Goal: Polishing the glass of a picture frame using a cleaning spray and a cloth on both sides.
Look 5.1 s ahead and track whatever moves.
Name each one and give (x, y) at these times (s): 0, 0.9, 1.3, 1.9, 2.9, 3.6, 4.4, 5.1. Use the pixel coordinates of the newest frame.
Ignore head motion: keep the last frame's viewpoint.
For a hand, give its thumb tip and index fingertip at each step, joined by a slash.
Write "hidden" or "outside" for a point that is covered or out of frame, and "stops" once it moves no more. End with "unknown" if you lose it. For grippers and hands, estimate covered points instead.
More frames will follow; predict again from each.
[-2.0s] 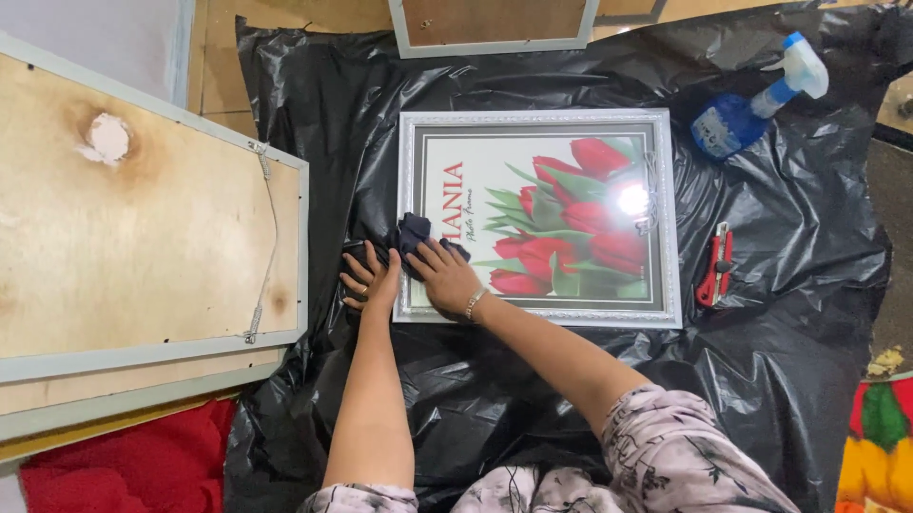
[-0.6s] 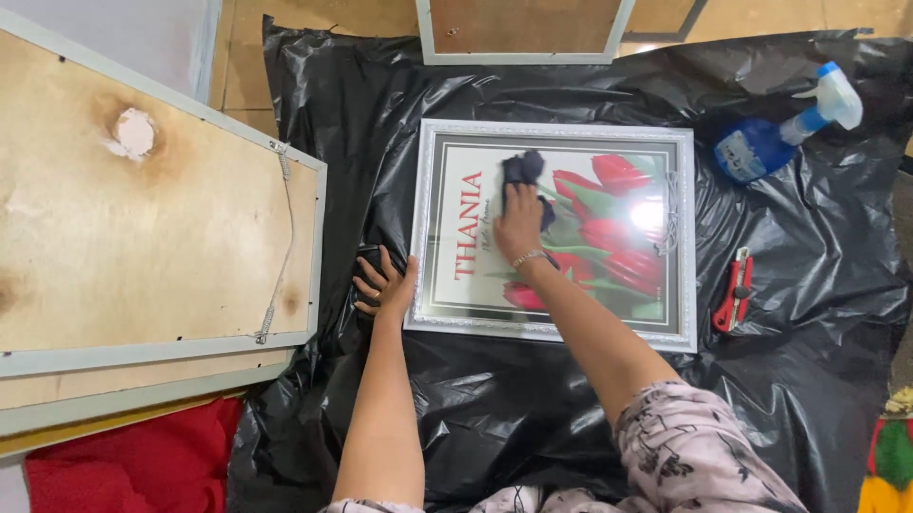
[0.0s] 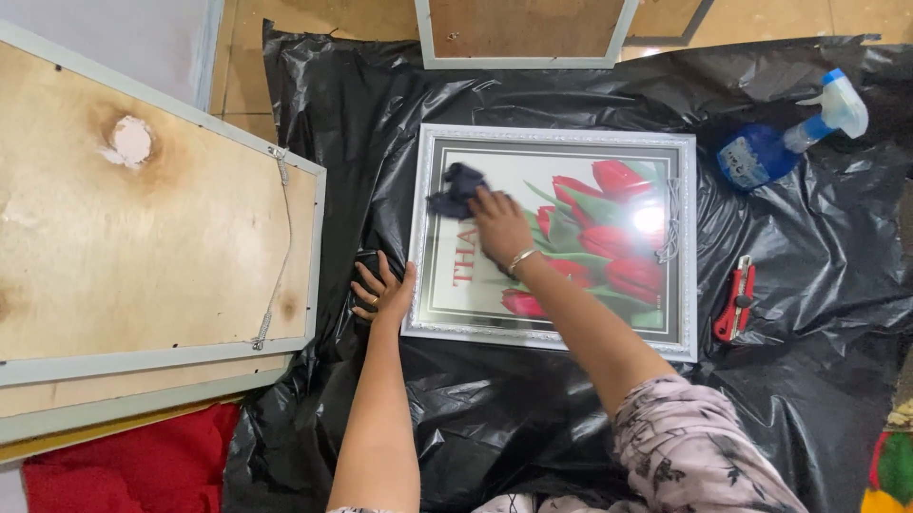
dark navy cleaning cloth: (459, 194) (651, 151) (544, 143) (444, 144) (441, 305) (462, 231) (502, 165) (528, 303)
right hand: (482, 222)/(470, 200) (613, 175)/(636, 153) (514, 172)/(531, 146) (446, 193)/(435, 162) (468, 340)/(440, 325) (481, 254)/(469, 233) (517, 205)/(508, 185) (562, 335)/(538, 322)

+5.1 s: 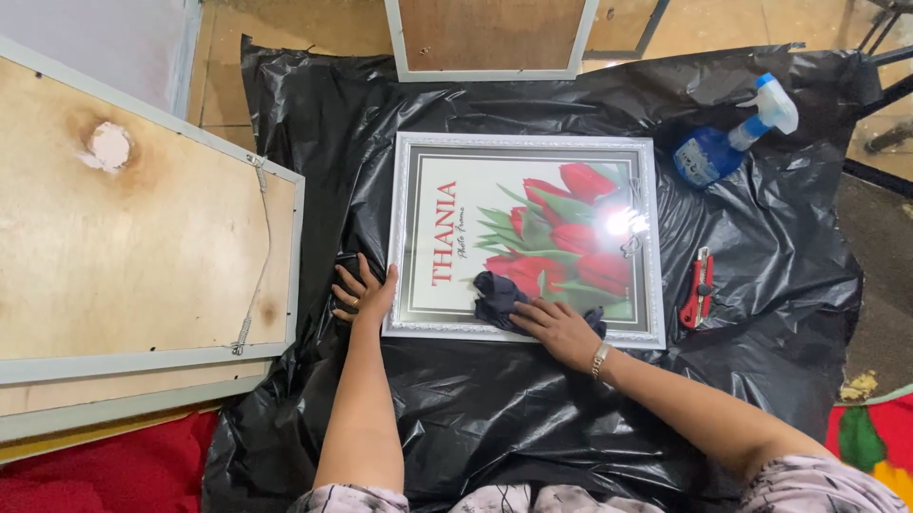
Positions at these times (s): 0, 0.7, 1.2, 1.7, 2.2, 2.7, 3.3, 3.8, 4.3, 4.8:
dark navy cleaning cloth: (502, 299) (520, 165) (524, 160) (531, 241) (542, 278) (561, 174) (568, 180) (590, 269) (594, 259) (605, 172)
right hand: (536, 329)/(513, 317) (547, 189)/(530, 168) (547, 191)/(532, 167) (560, 273)/(539, 256) (583, 300)/(555, 283) (585, 198)/(574, 173) (581, 200)/(576, 177) (588, 308)/(594, 270) (599, 283)/(603, 253) (606, 187)/(625, 157)

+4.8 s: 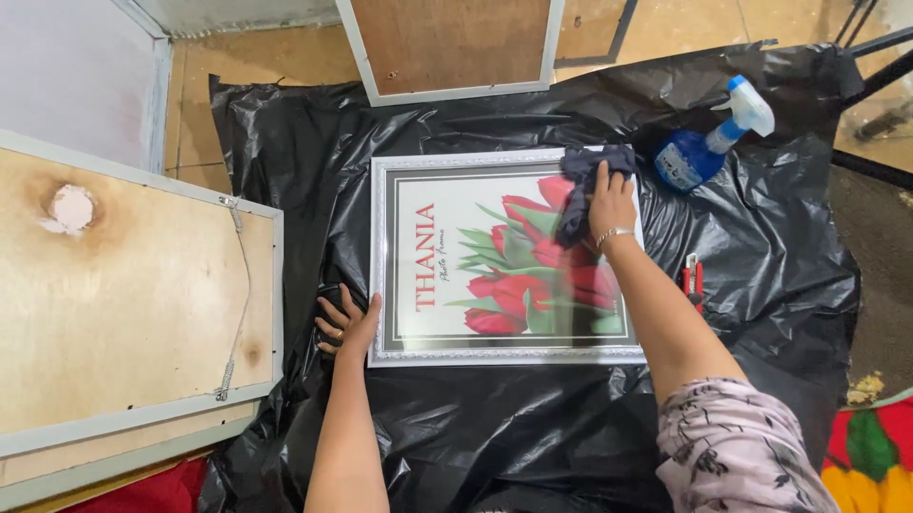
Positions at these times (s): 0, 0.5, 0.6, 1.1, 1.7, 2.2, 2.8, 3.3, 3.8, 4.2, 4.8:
dark navy cleaning cloth: (586, 180) (586, 174) (584, 178) (592, 243) (602, 314) (594, 243) (596, 174) (597, 263) (599, 303) (480, 301) (405, 293)
right hand: (589, 194)/(606, 163) (586, 183)/(601, 159) (584, 192)/(600, 168) (584, 270)/(601, 241) (614, 328)/(611, 317) (607, 248)/(598, 228) (597, 193)/(601, 164) (614, 281)/(596, 254) (614, 317)/(603, 306) (484, 320)/(470, 306) (424, 322)/(402, 296)

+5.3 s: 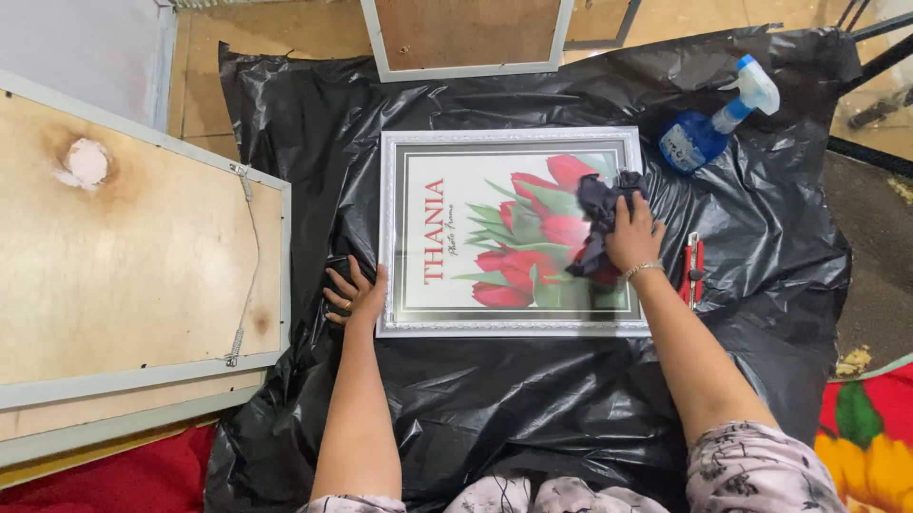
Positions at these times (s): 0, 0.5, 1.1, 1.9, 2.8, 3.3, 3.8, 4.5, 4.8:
dark navy cleaning cloth: (603, 211) (559, 192) (402, 218) (599, 157) (440, 150) (403, 146) (495, 154) (601, 157) (604, 160)
right hand: (614, 235)/(621, 197) (539, 209)/(557, 182) (405, 242)/(389, 221) (599, 169)/(628, 137) (429, 183)/(431, 149) (405, 168)/(391, 141) (510, 158)/(503, 127) (620, 155)/(632, 130) (618, 162)/(629, 133)

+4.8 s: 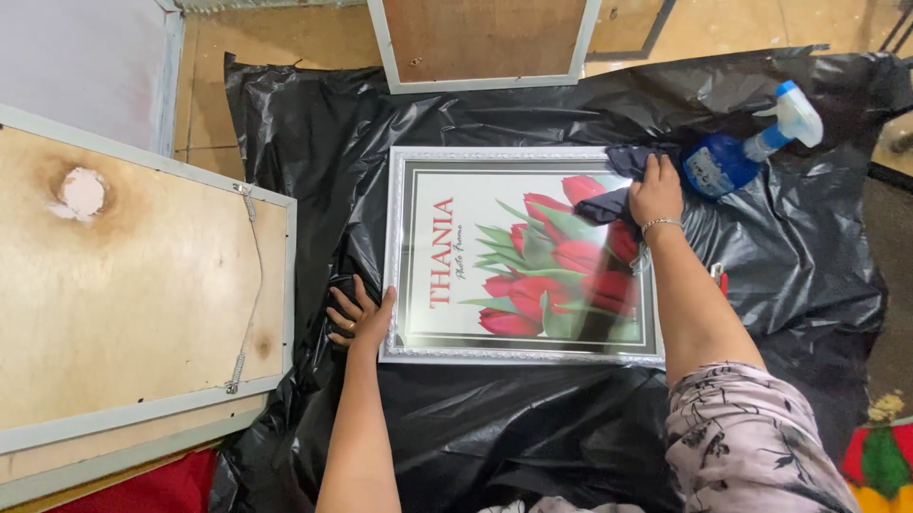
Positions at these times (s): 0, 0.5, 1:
dark navy cleaning cloth: (623, 178) (631, 241) (639, 328)
right hand: (638, 181)/(652, 151) (625, 260)/(653, 226) (644, 359)/(655, 318)

